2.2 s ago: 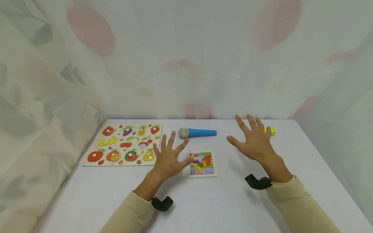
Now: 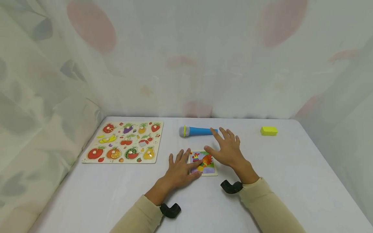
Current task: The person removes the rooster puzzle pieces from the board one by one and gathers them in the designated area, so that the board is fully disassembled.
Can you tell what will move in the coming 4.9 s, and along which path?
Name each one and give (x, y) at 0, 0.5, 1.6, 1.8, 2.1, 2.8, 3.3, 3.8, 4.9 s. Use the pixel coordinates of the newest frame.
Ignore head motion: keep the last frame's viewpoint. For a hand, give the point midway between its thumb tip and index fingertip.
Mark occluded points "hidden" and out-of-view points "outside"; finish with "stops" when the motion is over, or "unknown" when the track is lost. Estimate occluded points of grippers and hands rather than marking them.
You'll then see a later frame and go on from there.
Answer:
right hand: (204, 138) (197, 141) (190, 156) (190, 157) (189, 157) (190, 154) stops

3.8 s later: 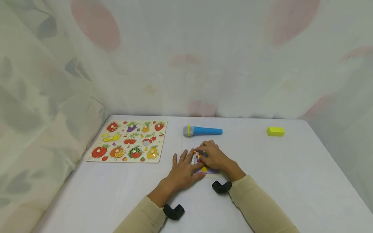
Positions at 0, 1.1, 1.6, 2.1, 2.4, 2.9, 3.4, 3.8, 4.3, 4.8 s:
rooster head and sun puzzle piece: (198, 154) (197, 155) (202, 150) (215, 144) (223, 143) (235, 140) (240, 142) (239, 145) stops
right hand: (193, 155) (192, 154) (198, 148) (213, 143) (222, 141) (235, 139) (240, 141) stops

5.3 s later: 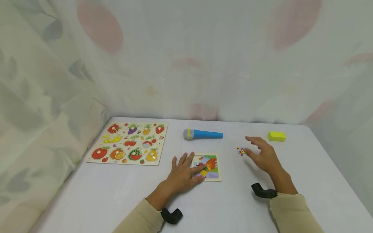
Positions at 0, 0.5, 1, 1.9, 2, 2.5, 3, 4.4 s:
right hand: (242, 145) (233, 143) (221, 143) (204, 148) (203, 148) (202, 153) (201, 158) (202, 157)

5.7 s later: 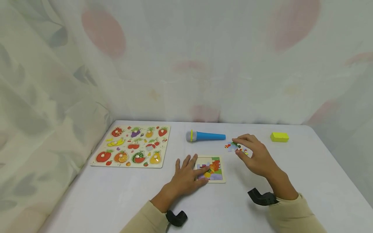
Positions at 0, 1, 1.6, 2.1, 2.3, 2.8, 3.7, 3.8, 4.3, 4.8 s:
light blue and green puzzle piece: (232, 146) (259, 146) (260, 148) (259, 151) stops
right hand: (231, 147) (258, 148) (259, 150) (258, 151) (257, 151) (258, 152) (259, 147) (258, 147) (247, 147) (231, 147)

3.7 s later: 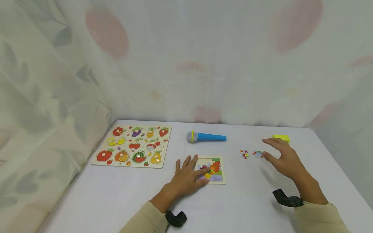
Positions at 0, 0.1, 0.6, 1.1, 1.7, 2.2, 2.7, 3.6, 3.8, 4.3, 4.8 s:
right hand: (259, 149) (259, 149) (248, 149) (231, 149) (219, 150) (215, 153) (213, 157) (210, 163) (210, 163) (211, 163) (215, 157)

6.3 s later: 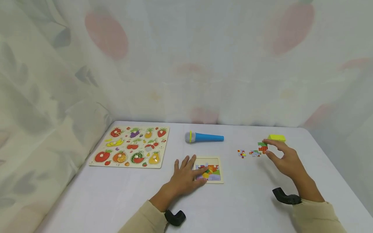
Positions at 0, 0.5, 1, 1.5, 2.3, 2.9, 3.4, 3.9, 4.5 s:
orange tail and green puzzle piece: (263, 148) (270, 151) (273, 154) stops
right hand: (262, 147) (269, 150) (271, 153) (270, 154) (271, 153) (260, 151) (241, 151) (223, 151) (205, 155)

